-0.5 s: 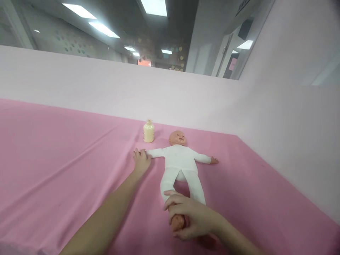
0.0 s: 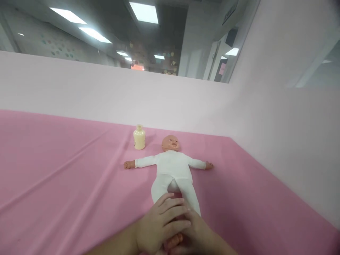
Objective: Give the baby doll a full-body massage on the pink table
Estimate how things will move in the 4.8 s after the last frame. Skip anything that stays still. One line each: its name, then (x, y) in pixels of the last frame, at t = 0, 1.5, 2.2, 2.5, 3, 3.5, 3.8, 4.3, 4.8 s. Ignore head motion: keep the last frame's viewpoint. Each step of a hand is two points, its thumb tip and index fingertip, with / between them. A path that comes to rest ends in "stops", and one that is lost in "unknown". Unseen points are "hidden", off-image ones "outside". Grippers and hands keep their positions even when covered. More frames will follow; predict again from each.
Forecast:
left hand: outside/(192, 225) (182, 245)/(181, 209) (171, 240)/(172, 225) (171, 244)/(180, 220) (178, 221)/(177, 211) (179, 234)/(173, 218) (180, 236)/(173, 218) (178, 254)/(172, 220) (174, 248)/(172, 220)
right hand: (164, 249)/(158, 227) (176, 229)/(180, 223) (174, 234)/(179, 235) (174, 234)/(180, 235) (180, 222)/(181, 227) (179, 241)/(179, 227) (178, 245)/(182, 229) (182, 245)/(180, 233) (174, 241)/(178, 235)

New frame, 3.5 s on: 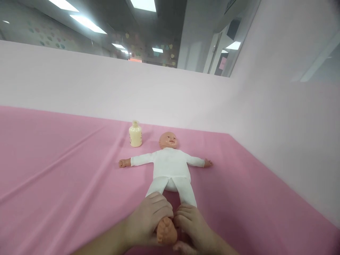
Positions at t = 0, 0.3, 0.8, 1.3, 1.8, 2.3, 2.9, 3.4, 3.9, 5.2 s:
left hand: (175, 241)/(169, 222) (176, 243)/(169, 223) outside/(168, 225) outside/(168, 226) outside/(178, 224) outside/(181, 232) (174, 253)/(182, 236) (177, 250)/(187, 230) outside/(177, 217) (171, 241)/(187, 232)
right hand: (175, 252)/(176, 232) outside/(178, 235) outside/(177, 238) (169, 248)/(174, 240) (164, 245)/(162, 232) (166, 247)/(167, 240) (171, 242)/(170, 240) (171, 244)/(164, 236) (170, 244)/(170, 239) (166, 234)/(164, 229)

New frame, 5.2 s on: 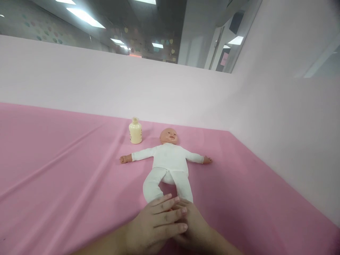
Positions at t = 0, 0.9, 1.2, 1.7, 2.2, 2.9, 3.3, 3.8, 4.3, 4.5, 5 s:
left hand: (171, 233)/(186, 225) (167, 217)/(171, 220) (165, 219)/(172, 224) (167, 235)/(174, 240) (170, 246)/(169, 246) (181, 252)/(181, 252) (173, 242)/(195, 235) (167, 243)/(175, 241) (167, 242)/(178, 244) (167, 243)/(174, 242) outside/(178, 245)
right hand: (166, 227)/(164, 222) (173, 253)/(167, 234) (172, 248)/(169, 231) (176, 231)/(179, 231) (181, 217)/(184, 221) (194, 195)/(188, 204) unknown

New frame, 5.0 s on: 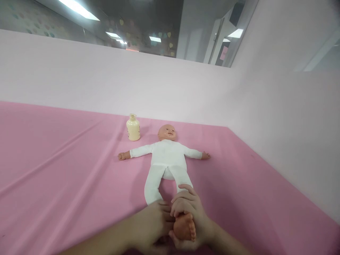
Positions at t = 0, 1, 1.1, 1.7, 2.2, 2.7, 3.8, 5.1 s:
left hand: (174, 248)/(175, 238) (166, 250)/(168, 242) (166, 248)/(168, 241) (164, 240)/(174, 237) (161, 240)/(160, 234) (164, 238)/(162, 234) (159, 240)/(164, 236) (160, 253)/outside
right hand: (174, 234)/(177, 216) (177, 227)/(174, 223) (177, 227)/(175, 223) (170, 254)/(171, 209) (176, 223)/(171, 206) (175, 215)/(174, 202) (178, 238)/(177, 226) (170, 225)/(169, 223)

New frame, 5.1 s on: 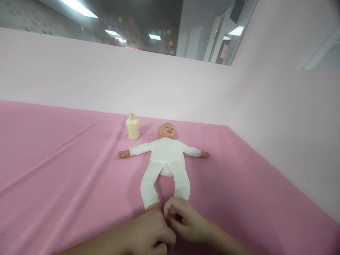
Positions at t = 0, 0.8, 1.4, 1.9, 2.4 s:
baby doll in white outfit: (167, 160) (167, 161) (168, 161) (167, 161) (168, 167)
left hand: (159, 248)/(162, 252) outside (160, 229)/(163, 241) (154, 176)/(159, 171) (155, 176)/(157, 177)
right hand: (168, 222)/(168, 220) (176, 251)/(178, 248) (182, 249)/(185, 254) (176, 194)/(171, 187) (180, 186)/(178, 179)

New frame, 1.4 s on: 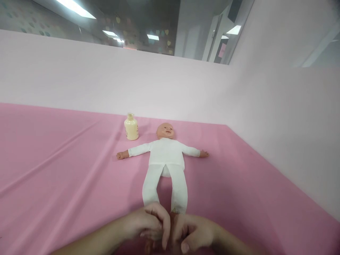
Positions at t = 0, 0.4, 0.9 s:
left hand: (160, 231)/(162, 243) (153, 177)/(158, 171) (154, 176)/(156, 177)
right hand: (182, 251)/outside (175, 195)/(170, 188) (179, 186)/(177, 179)

